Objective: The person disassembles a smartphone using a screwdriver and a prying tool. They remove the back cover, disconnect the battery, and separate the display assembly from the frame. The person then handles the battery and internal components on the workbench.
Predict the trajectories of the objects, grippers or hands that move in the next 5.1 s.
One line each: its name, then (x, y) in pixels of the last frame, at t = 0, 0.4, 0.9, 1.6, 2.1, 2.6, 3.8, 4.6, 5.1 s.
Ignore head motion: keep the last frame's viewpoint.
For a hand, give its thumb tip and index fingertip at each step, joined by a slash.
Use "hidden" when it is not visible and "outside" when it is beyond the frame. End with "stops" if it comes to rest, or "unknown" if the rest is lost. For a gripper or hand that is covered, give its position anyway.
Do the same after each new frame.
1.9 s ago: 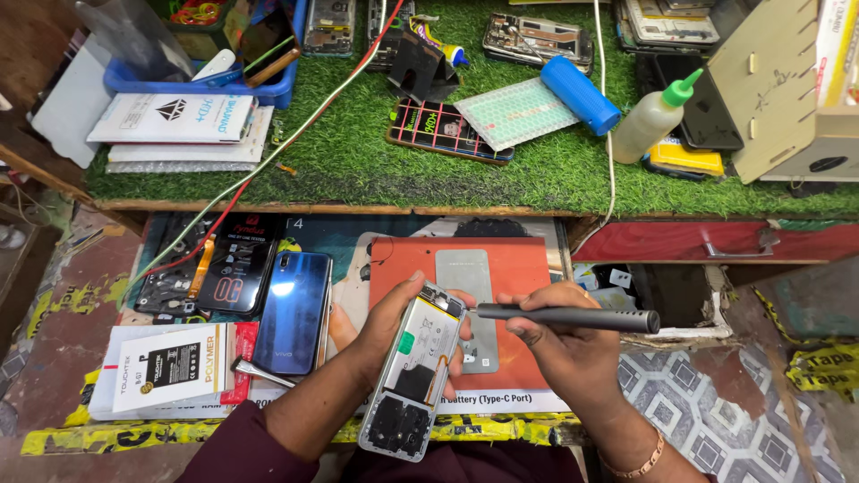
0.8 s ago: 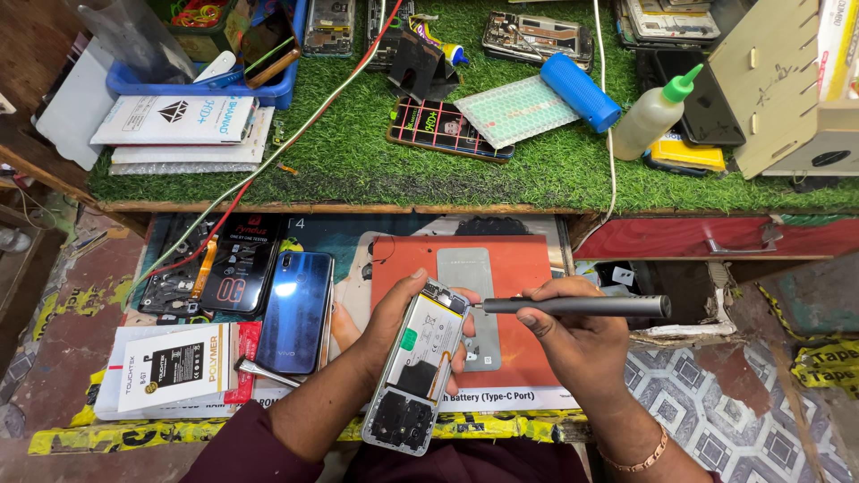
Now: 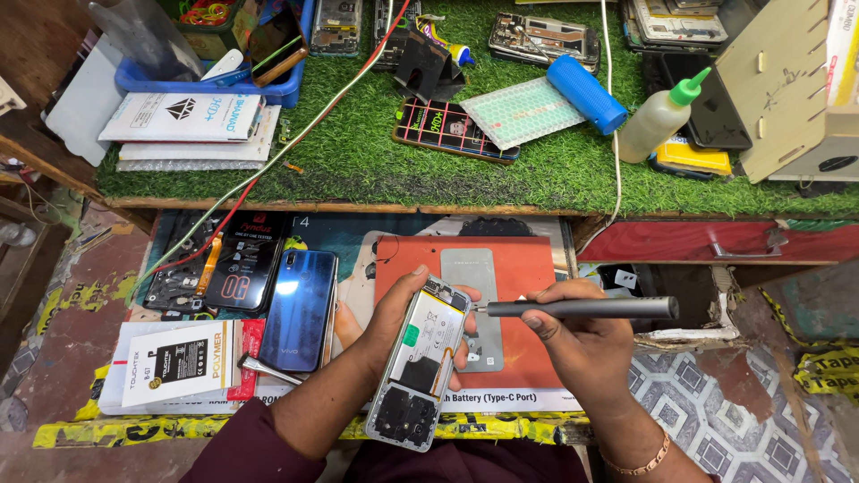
gray pen-style electric screwdriver: (581, 309) (568, 314) (566, 316) (568, 315) (569, 310) (568, 309) (573, 301) (572, 308) (572, 309)
right hand: (529, 316)/(543, 299) (518, 323)/(531, 306) (516, 325)/(528, 310) (518, 321)/(531, 307) (520, 319)/(533, 303) (522, 318)/(534, 301) (525, 309)/(542, 288) (521, 317)/(535, 301) (520, 316)/(533, 300)

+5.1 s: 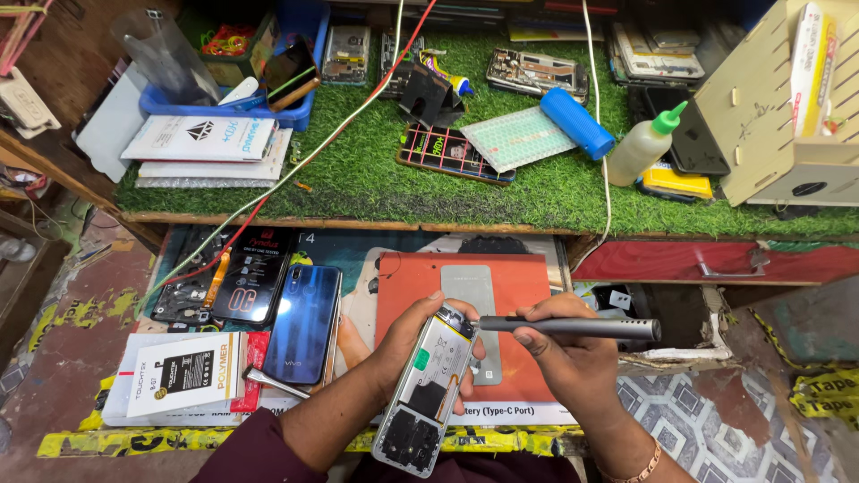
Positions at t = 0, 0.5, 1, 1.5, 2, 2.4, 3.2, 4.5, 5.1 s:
left hand: (437, 291)/(475, 319) (435, 289)/(477, 318) (432, 286)/(477, 316) (435, 289)/(480, 319) (439, 294)/(478, 320) (441, 295)/(478, 327) (438, 293)/(474, 328) (441, 297)/(475, 336) (441, 297)/(478, 337)

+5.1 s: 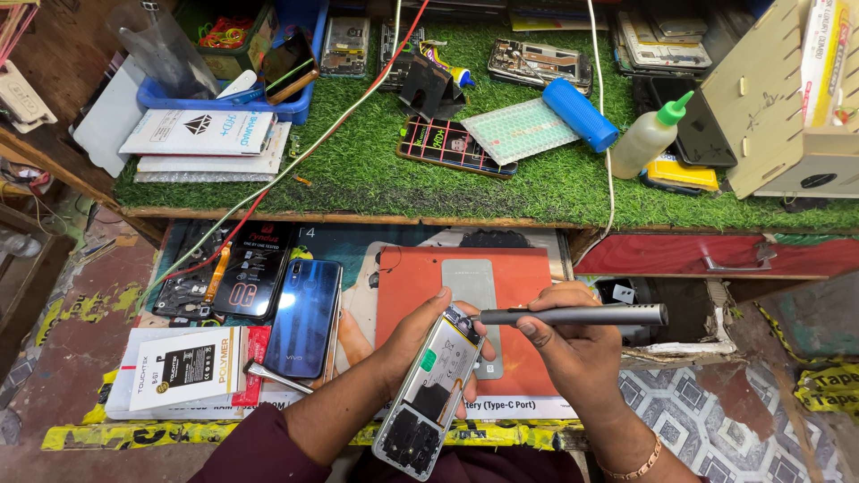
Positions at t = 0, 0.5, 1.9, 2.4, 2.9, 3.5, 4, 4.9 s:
right hand: (524, 324)/(537, 308) (526, 320)/(540, 299) (509, 329)/(524, 313) (509, 327)/(525, 312) (510, 325)/(527, 311) (513, 333)/(530, 314) stops

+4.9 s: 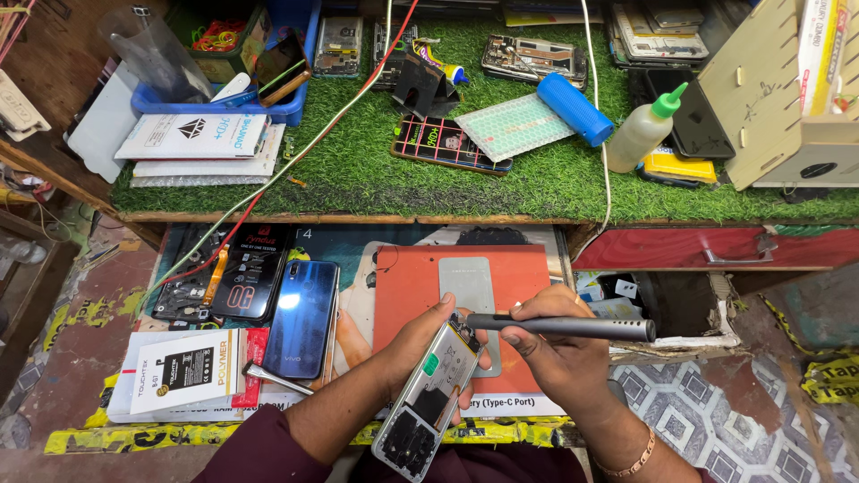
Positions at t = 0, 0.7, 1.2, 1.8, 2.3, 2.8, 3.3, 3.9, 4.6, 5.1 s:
gray pen-style electric screwdriver: (560, 326) (560, 327) (563, 328) (589, 306) (474, 299) (460, 305) (459, 326) (463, 287) stops
left hand: (447, 295)/(481, 339) (447, 295)/(480, 338) (447, 294)/(480, 339) (443, 290)/(490, 328) (443, 299)/(484, 328) (442, 294)/(472, 336) (458, 310)/(475, 337) (432, 283)/(474, 315) (437, 288)/(474, 326) (434, 284)/(479, 312)
right hand: (505, 334)/(518, 315) (506, 334)/(518, 317) (507, 334)/(520, 317) (545, 309)/(553, 299) (464, 324)/(472, 284) (459, 327)/(471, 280) (463, 334)/(480, 293) (463, 323)/(471, 275) (467, 324)/(475, 277) (466, 326)/(471, 270)

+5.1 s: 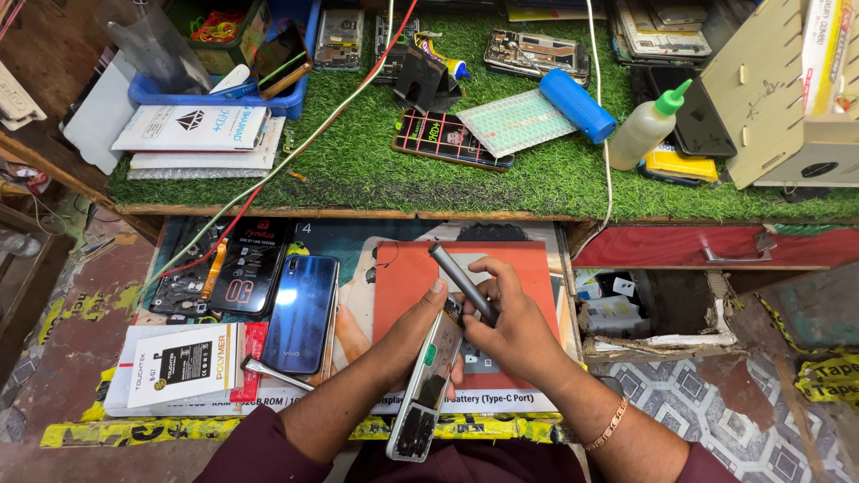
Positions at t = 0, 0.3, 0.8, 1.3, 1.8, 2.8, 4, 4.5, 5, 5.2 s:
smartphone with back cover removed: (427, 381) (427, 376) (430, 380) (428, 377) (427, 373) (425, 372) (448, 301) (449, 299) (449, 299) (450, 291)
gray pen-style electric screwdriver: (464, 284) (474, 283) (472, 289) (463, 294) (475, 288) (498, 280) (495, 401) stops
left hand: (436, 280)/(481, 309) (431, 277)/(478, 300) (441, 278)/(485, 316) (440, 278)/(477, 317) (436, 278)/(478, 302) (431, 275)/(481, 299) (451, 219)/(442, 231) (475, 230)/(451, 230) (472, 230)/(442, 227) (469, 240)/(421, 204)
right hand: (467, 323)/(474, 267) (476, 319)/(479, 263) (475, 326)/(482, 261) (477, 325)/(481, 275) (466, 321)/(463, 303) (473, 305)/(478, 304) (472, 355)/(453, 320) (478, 356)/(456, 332) (471, 355)/(456, 323) (478, 347)/(460, 316)

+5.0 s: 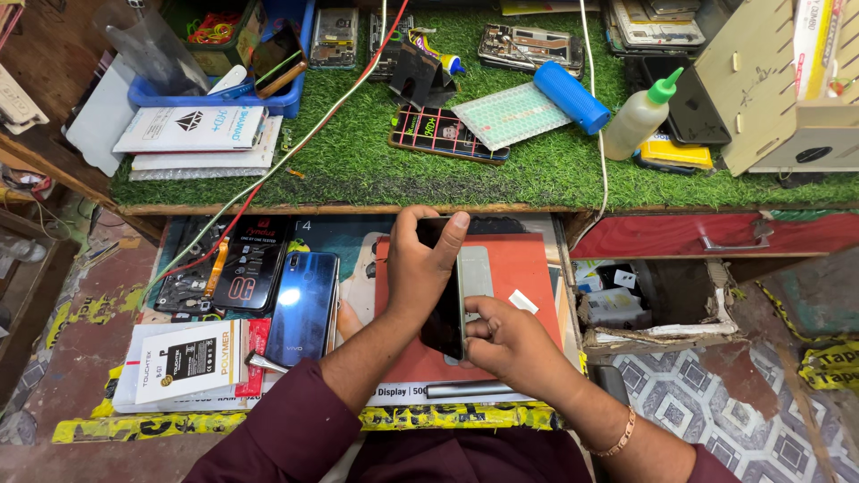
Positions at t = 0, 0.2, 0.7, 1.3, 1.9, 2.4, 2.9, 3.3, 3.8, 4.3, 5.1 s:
smartphone with back cover removed: (443, 291) (444, 283) (438, 284) (431, 278) (429, 275) (430, 278) (446, 296) (459, 323) (442, 331) (430, 348) (463, 261)
left hand: (464, 221)/(435, 220) (461, 232)/(413, 198) (448, 275)/(447, 253) (435, 258)/(433, 246) (423, 251)/(428, 243) (429, 253)/(433, 243) (447, 268)/(453, 257) (471, 297)/(482, 271) (457, 318)/(477, 289) (446, 349)/(477, 315) (330, 211)/(418, 219)
right hand: (467, 347)/(451, 315) (474, 339)/(455, 308) (479, 320)/(471, 299) (477, 319)/(467, 313) (474, 319)/(459, 314) (467, 327)/(454, 328) (478, 311)/(461, 306) (515, 283)/(513, 247) (518, 301)/(511, 285) (502, 333)/(480, 289) (550, 279)/(542, 268)

